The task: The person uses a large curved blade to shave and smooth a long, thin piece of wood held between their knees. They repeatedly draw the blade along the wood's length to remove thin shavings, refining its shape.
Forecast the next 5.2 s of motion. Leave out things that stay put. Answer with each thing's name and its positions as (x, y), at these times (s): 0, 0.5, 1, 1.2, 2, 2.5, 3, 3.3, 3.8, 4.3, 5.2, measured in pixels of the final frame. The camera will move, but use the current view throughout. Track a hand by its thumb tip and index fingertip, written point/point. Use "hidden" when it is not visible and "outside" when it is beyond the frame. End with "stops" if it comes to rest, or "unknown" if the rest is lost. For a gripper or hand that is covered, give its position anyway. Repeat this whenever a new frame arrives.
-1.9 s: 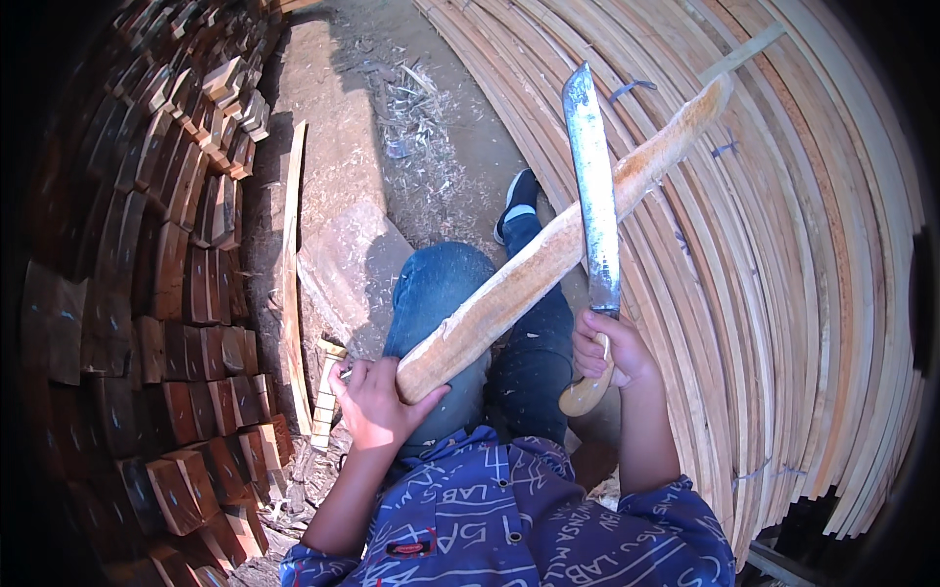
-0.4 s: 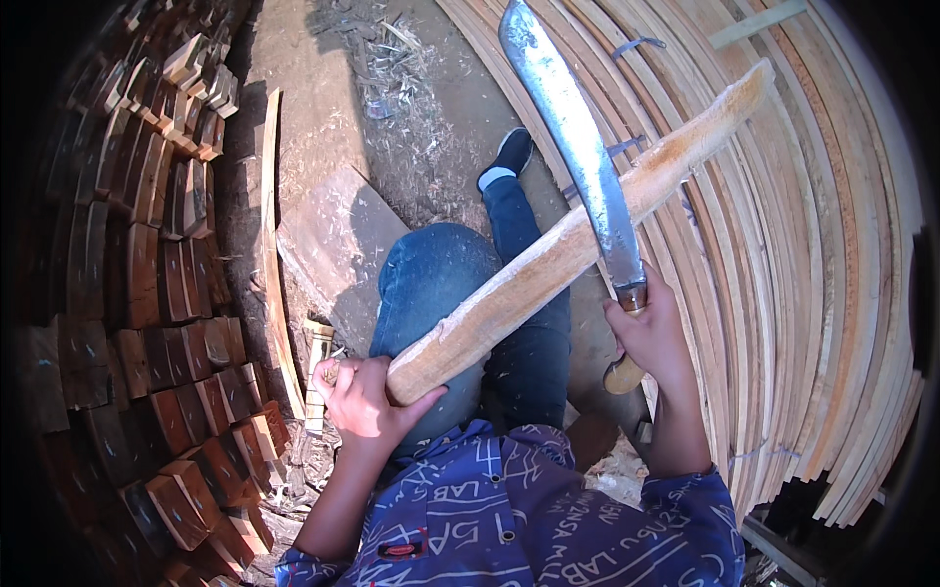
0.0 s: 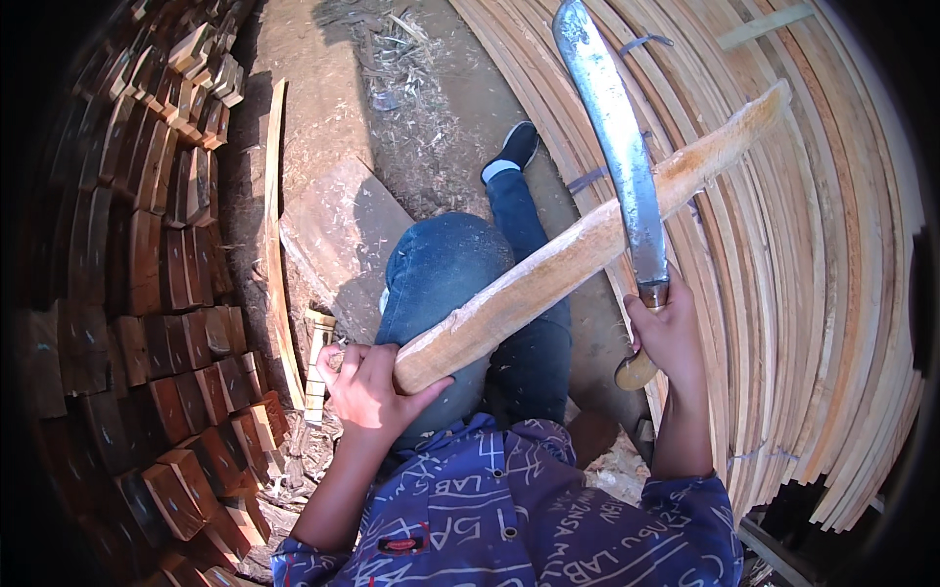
large machete with wooden handle: (632, 183) (630, 202) (614, 221) (612, 220) (609, 224) (629, 217) (651, 232) (557, 254) (598, 231) (568, 242) (558, 266)
right hand: (631, 298)/(639, 265) (629, 314)/(643, 275) (625, 326)/(635, 283) (614, 324)/(625, 284) (621, 328)/(629, 295) (643, 328)/(650, 286) (633, 333)/(645, 290) (590, 360)/(596, 320) (608, 346)/(618, 307) (602, 358)/(608, 322) (543, 387)/(551, 362)

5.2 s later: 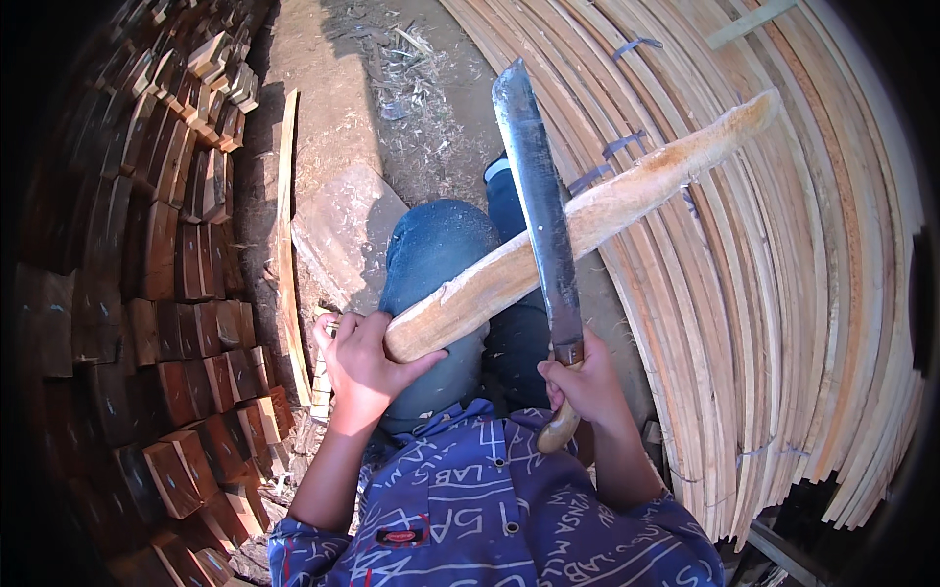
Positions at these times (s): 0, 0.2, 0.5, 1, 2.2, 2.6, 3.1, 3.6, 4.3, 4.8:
large machete with wooden handle: (551, 247) (534, 260) (616, 221) (577, 222) (602, 232) (592, 230) (607, 222) (580, 236) (508, 266) (512, 275)
long thin pale wooden slat: (582, 223) (579, 225) (577, 223) (574, 224) (576, 232) (580, 228) (578, 233) (575, 239) (564, 247) (572, 239)
right hand: (539, 364)/(547, 340) (538, 362)/(546, 341) (584, 324)/(595, 301) (567, 332)/(579, 307) (566, 342)/(579, 321) (566, 339)/(583, 316) (579, 335)/(600, 297) (562, 350)/(576, 322) (533, 385)/(540, 360) (529, 393)/(540, 365)

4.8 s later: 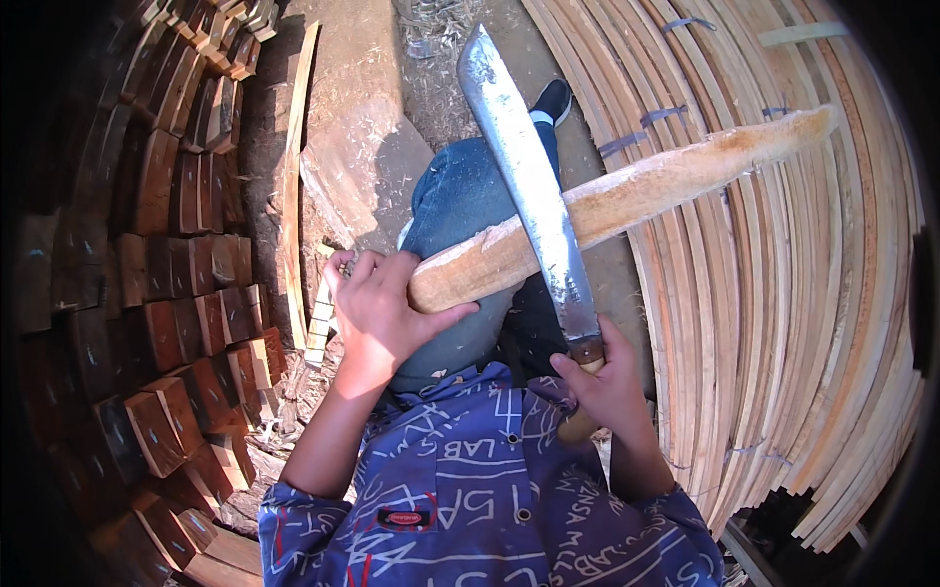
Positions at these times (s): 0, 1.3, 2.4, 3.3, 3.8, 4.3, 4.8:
large machete with wooden handle: (549, 227) (520, 189) (528, 216) (476, 240) (505, 213) (547, 156) (408, 236)
long thin pale wooden slat: (623, 200) (524, 266) (606, 180) (573, 149) (556, 141) (520, 134) (509, 113)
left hand: (464, 310)/(414, 272) (356, 308)/(360, 292) (402, 343)/(391, 306) (389, 343)/(381, 305) (387, 345)/(378, 308) (378, 345)/(368, 316) (364, 340)/(355, 309)
right hand: (554, 358)/(568, 329) (561, 305)/(573, 297) (625, 293)/(637, 283) (578, 272)/(596, 263) (609, 278)/(624, 267) (634, 252)/(646, 247) (518, 256)/(533, 237)

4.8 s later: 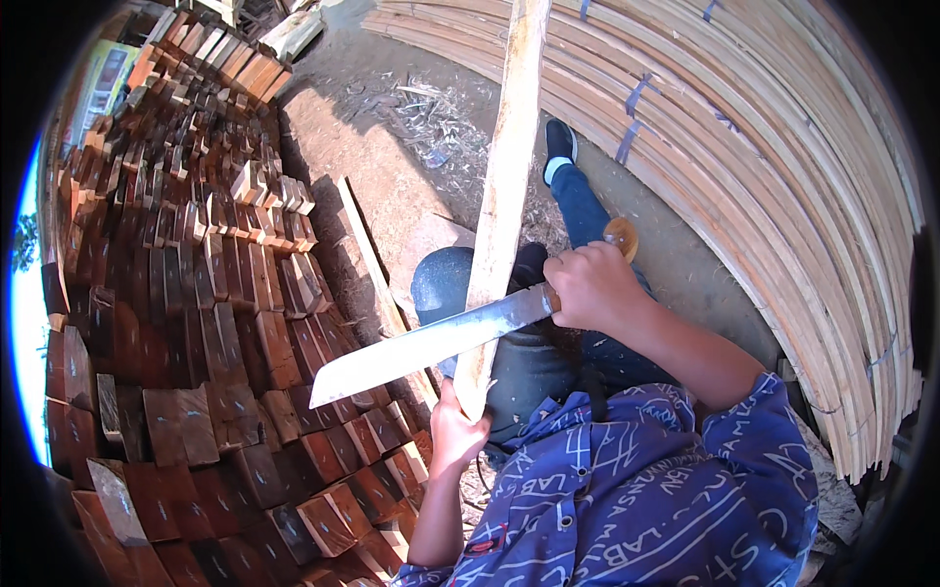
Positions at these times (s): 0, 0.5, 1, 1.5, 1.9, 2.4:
large machete with wooden handle: (473, 327) (487, 183) (490, 161) (503, 267) (512, 190) (485, 223)
long thin pale wooden slat: (505, 194) (475, 205) (515, 186) (501, 186) (482, 184) (465, 200)
left hand: (479, 414)/(465, 393) (478, 419)/(456, 395) (494, 411)/(469, 386) (484, 442)/(477, 402) (490, 428)/(482, 398) (504, 449)/(474, 418)
right hand: (562, 303)/(564, 284) (591, 240)/(601, 229) (615, 168)/(617, 157) (591, 217)/(598, 203) (617, 200)/(622, 187) (589, 226)/(595, 217)

